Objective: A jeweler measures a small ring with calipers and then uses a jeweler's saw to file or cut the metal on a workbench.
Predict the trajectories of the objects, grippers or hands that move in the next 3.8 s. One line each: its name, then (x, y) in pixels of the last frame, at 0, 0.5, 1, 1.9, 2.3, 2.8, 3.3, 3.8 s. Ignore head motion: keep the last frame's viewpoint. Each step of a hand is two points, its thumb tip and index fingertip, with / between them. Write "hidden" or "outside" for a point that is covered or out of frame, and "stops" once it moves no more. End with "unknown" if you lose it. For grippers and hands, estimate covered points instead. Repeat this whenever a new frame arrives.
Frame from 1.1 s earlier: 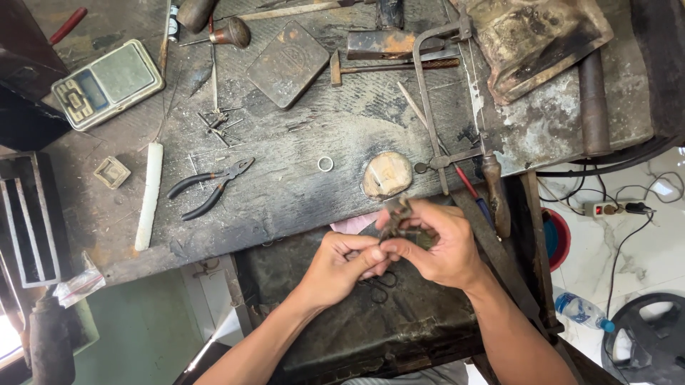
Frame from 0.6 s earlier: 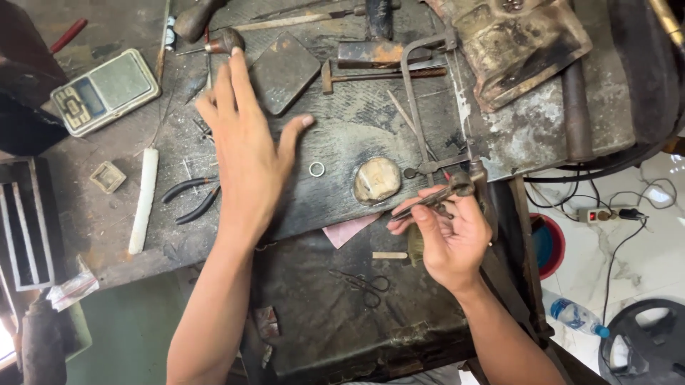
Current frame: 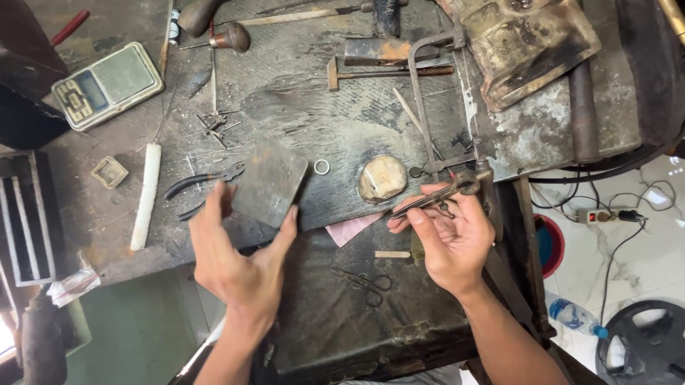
metal divider calipers: (444, 192) (396, 242) (391, 218) (383, 218) (385, 219) (418, 212) (442, 189) (470, 185)
square steel bench block: (269, 183) (269, 190) (269, 190) (269, 190) (269, 190) (269, 190) (294, 194) (392, 192)
left hand: (290, 198)/(220, 185) (378, 278)/(392, 254) (379, 252)/(384, 273) (376, 253)/(384, 270) (378, 254)/(385, 273) (348, 241)/(338, 222) (316, 212)/(247, 188) (418, 217)/(345, 188)
right hand: (417, 211)/(422, 196) (390, 259)/(378, 253) (394, 230)/(400, 222) (389, 234)/(393, 220) (388, 239)/(396, 223) (400, 227)/(397, 226) (424, 208)/(427, 184) (436, 201)/(445, 174)

